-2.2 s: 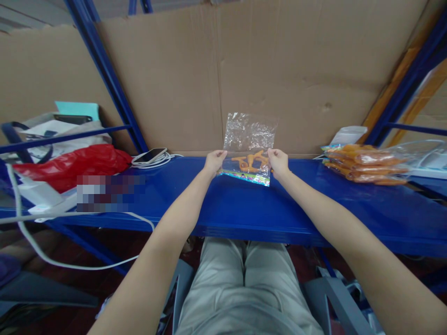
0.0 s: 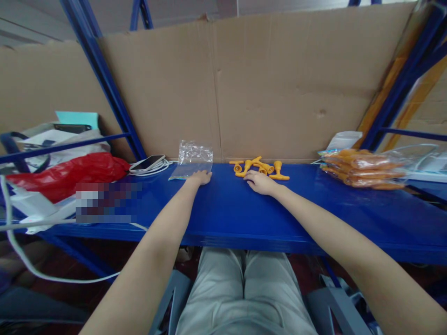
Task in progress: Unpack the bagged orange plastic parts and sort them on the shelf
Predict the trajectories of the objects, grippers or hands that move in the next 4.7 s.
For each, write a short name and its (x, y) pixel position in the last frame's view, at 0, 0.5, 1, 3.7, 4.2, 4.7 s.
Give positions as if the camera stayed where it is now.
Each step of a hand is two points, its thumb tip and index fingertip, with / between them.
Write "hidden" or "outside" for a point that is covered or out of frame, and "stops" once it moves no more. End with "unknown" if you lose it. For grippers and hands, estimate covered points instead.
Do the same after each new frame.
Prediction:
clear plastic bag with colorful header: (192, 161) (185, 163) (178, 164) stops
clear plastic bag with colorful header: (359, 156) (359, 156) (359, 156) (358, 157) (338, 151) (316, 144)
bunch of orange plastic parts: (358, 157) (358, 157) (358, 157) (355, 157) (336, 151) (314, 144)
right hand: (248, 181)/(241, 181) (247, 181)/(241, 182) (247, 181)/(241, 183) (338, 160)/(361, 147) unknown

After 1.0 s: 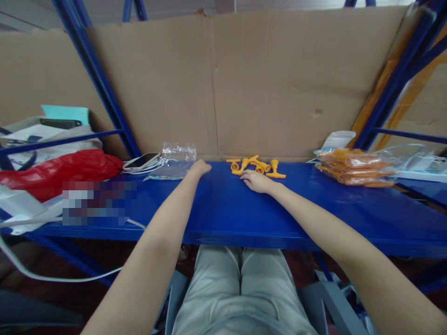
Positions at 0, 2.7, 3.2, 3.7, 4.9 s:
clear plastic bag with colorful header: (352, 155) (351, 156) (333, 149) (312, 142) (243, 178)
bunch of orange plastic parts: (351, 156) (349, 156) (331, 149) (310, 142) (243, 177)
right hand: (244, 179)/(238, 181) (332, 159)/(355, 147) unknown

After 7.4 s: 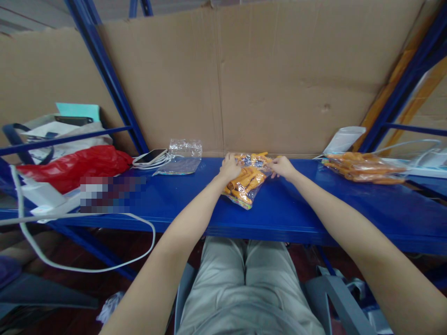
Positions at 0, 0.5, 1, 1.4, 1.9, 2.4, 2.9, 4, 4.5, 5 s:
clear plastic bag with colorful header: (247, 180) (248, 179) (248, 180) (249, 171) (252, 157) (254, 157) (255, 154) (255, 141) (254, 139) (254, 136)
bunch of orange plastic parts: (244, 184) (246, 183) (247, 182) (248, 173) (252, 160) (252, 155) (255, 152) (254, 146) stops
left hand: (241, 162)/(236, 155) (241, 174)/(234, 176) (239, 170)/(239, 172) (236, 159)/(235, 161) (243, 151)/(248, 153) (244, 158)/(236, 140) (238, 157)/(244, 142) (236, 124)/(238, 126) (245, 138)/(248, 136) unknown
right hand: (266, 165)/(268, 170) (266, 159)/(268, 162) (268, 160)/(266, 162) (264, 159)/(262, 159) (264, 154)/(259, 152) (266, 151)/(261, 152) (270, 149)/(270, 144) (271, 123)/(268, 117) (272, 121)/(269, 117) (264, 123)/(266, 118)

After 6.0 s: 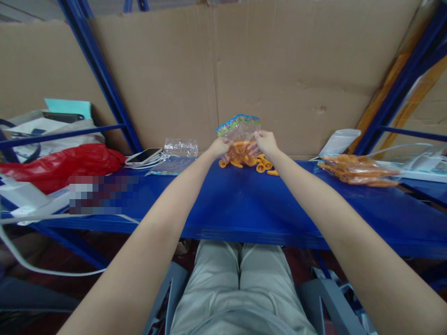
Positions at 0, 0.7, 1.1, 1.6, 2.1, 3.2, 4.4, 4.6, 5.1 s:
clear plastic bag with colorful header: (239, 137) (229, 120) (225, 113) (237, 94) hidden (248, 167) (258, 153) (257, 151) (259, 149)
bunch of orange plastic parts: (240, 154) (244, 165) stops
left hand: (233, 142)/(234, 144) (218, 130)/(226, 131) (215, 120)/(220, 121) (223, 104)/(225, 106) (238, 159)/(246, 160) (228, 151)/(226, 152) (234, 154)/(234, 158) (232, 152)/(233, 157) (231, 147)/(229, 160)
right hand: (254, 132)/(249, 134) (246, 144)/(253, 139) (241, 167)/(244, 158) (245, 168)/(246, 157) unknown

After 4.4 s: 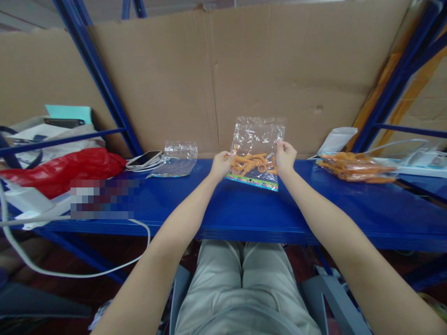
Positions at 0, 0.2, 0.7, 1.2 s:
clear plastic bag with colorful header: (256, 153) (256, 151) (258, 149) (268, 149)
left hand: (234, 154)/(233, 159) (231, 152)/(232, 158) (230, 148)/(229, 161) (240, 157)/(237, 147)
right hand: (278, 136)/(271, 142) (277, 135)/(271, 140) (280, 133)/(273, 137) (289, 133)/(283, 137)

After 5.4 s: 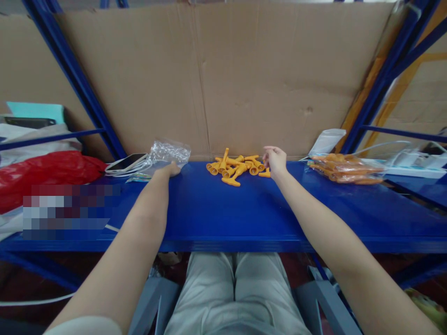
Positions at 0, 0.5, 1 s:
left hand: (180, 170)/(176, 165) (185, 168)/(186, 165) (185, 165)/(185, 160)
right hand: (267, 152)/(265, 148) (262, 156)/(258, 152) (248, 177)/(243, 177)

